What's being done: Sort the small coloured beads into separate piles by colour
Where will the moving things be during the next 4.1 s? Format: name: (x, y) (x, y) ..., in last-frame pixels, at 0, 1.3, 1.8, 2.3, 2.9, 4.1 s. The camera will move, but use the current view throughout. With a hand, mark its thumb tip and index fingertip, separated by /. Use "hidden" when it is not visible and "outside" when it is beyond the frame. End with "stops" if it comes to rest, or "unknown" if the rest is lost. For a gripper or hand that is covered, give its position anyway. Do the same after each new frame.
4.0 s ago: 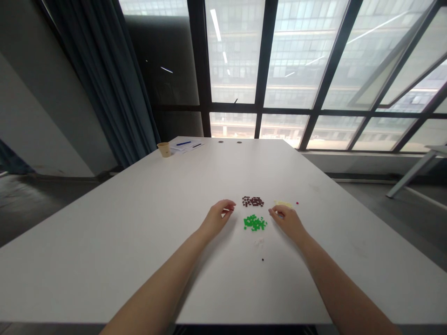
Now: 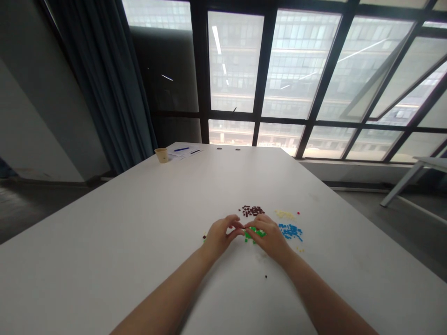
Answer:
dark brown bead: (244, 228) (248, 212) hidden hidden hidden hidden
pale yellow bead: hidden hidden hidden hidden (206, 232) (247, 227)
left hand: (243, 230)/(239, 221) (203, 236)/(204, 236) (202, 235)/(205, 233) (203, 234)/(206, 233) (202, 235)/(207, 233) (245, 229)/(242, 222)
right hand: (249, 228)/(246, 228) (257, 218)/(249, 213) (247, 218)/(241, 214) (250, 218)/(240, 214) (252, 216)/(243, 210) (254, 229)/(250, 225)

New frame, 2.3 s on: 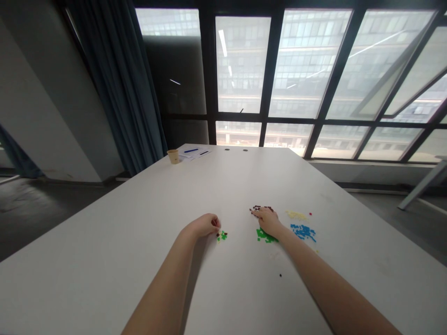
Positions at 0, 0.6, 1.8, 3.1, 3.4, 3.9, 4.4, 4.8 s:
pale yellow bead: hidden (220, 230) (261, 226) (319, 207) (306, 214) stops
left hand: (217, 232)/(219, 231) (215, 233)/(220, 231) (259, 227)/(256, 221) (221, 221)/(221, 222) (220, 228)/(219, 231) (222, 227)/(218, 230) stops
right hand: (262, 218)/(251, 213) (264, 216)/(255, 209) (268, 228)/(264, 224) (323, 209)/(318, 207) (315, 220)/(307, 214) (312, 219)/(305, 215) (314, 219)/(307, 214) (312, 217)/(306, 217)

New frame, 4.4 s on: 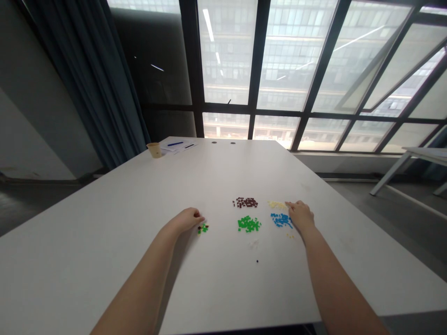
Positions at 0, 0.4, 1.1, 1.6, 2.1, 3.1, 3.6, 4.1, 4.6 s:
dark brown bead: (199, 228) (199, 228) (199, 228) (202, 223) (228, 209) (235, 206) hidden hidden hidden
pale yellow bead: hidden hidden hidden hidden hidden hidden hidden (204, 222) (235, 220)
left hand: (204, 220)/(199, 225) (204, 219)/(200, 225) (197, 230)/(201, 225) (198, 226)/(201, 225) (226, 211)/(229, 204) (216, 212)/(218, 205) (199, 222)/(204, 221) (203, 223)/(206, 223) (234, 221)/(232, 219)
right hand: (292, 209)/(286, 204) (291, 207)/(286, 207) (291, 202)/(285, 198) (285, 206)/(279, 203) (267, 211)/(257, 204) (237, 207)/(235, 208) (248, 202)/(246, 204) (259, 209)/(257, 211) (257, 211)/(254, 213)

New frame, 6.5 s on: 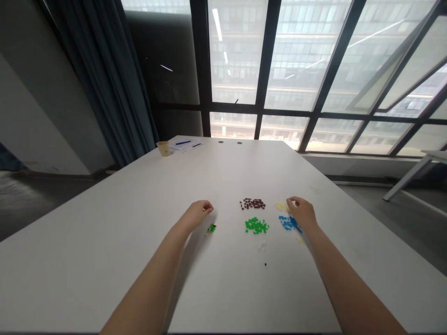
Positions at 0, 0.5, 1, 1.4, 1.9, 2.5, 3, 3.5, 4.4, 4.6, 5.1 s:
green bead: hidden (210, 227) (230, 209) (240, 215) (243, 218) (247, 222) (261, 219) hidden hidden hidden hidden
pale yellow bead: hidden hidden hidden hidden hidden hidden hidden (211, 224) (231, 222) (242, 220) (245, 221)
left hand: (213, 211)/(214, 212) (208, 231)/(209, 230) (230, 212)/(229, 210) (239, 214)/(240, 217) (244, 216)/(242, 218) (250, 223)/(247, 223) (229, 206)/(228, 208) (208, 225)/(212, 225) (230, 223)/(232, 224) (242, 222)/(242, 222) (247, 225)/(245, 221)
right hand: (289, 200)/(288, 201) (287, 204)/(286, 207) (284, 204)/(283, 207) (279, 205)/(277, 209) (266, 211)/(262, 211) (253, 223)/(249, 222) (264, 217)/(262, 218) (270, 216)/(261, 214) (272, 213)/(264, 213) (265, 217)/(257, 217) (251, 225)/(246, 221)

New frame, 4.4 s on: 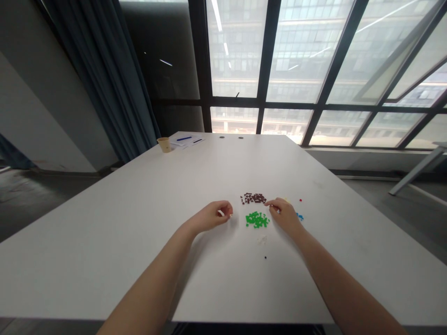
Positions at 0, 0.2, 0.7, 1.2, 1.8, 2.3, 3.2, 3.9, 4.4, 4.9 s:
pale yellow bead: (230, 216) (241, 215) (245, 215) (268, 199) hidden hidden hidden hidden hidden hidden
pale yellow bead: hidden hidden hidden hidden hidden hidden (217, 218) (227, 204) (236, 207) (247, 218)
left hand: (230, 217)/(231, 218) (242, 217)/(242, 217) (246, 219)/(244, 215) (246, 218)/(245, 211) (237, 211)/(239, 207) (212, 219)/(215, 217) (212, 221)/(217, 223) (225, 206)/(228, 206) (236, 208)/(236, 207) (246, 218)/(245, 217)
right hand: (273, 208)/(265, 207) (265, 211)/(257, 211) (251, 219)/(246, 216) (272, 202)/(269, 203) (296, 198)/(295, 199) (281, 201)/(284, 209) (279, 203)/(283, 211) (278, 203)/(282, 211) (270, 205)/(269, 208) (251, 217)/(248, 219)

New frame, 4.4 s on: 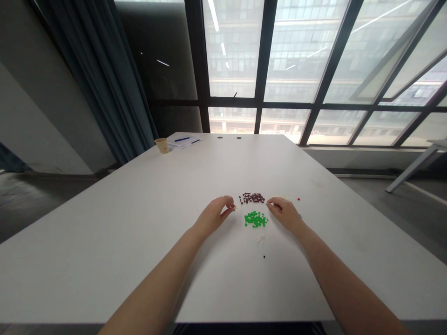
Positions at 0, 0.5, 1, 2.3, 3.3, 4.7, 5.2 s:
pale yellow bead: (235, 207) (245, 218) (293, 201) hidden hidden hidden hidden
green bead: hidden hidden hidden (225, 207) (243, 219) hidden hidden
left hand: (234, 209)/(235, 207) (244, 218)/(243, 217) (238, 214)/(241, 208) (224, 208)/(226, 208) (244, 222)/(246, 221) (208, 223)/(213, 223) (210, 220)/(215, 220)
right hand: (268, 205)/(267, 208) (249, 217)/(247, 219) (294, 200)/(295, 201) (283, 196)/(292, 207) (249, 221)/(244, 219) (271, 210)/(270, 213) (269, 210)/(268, 214)

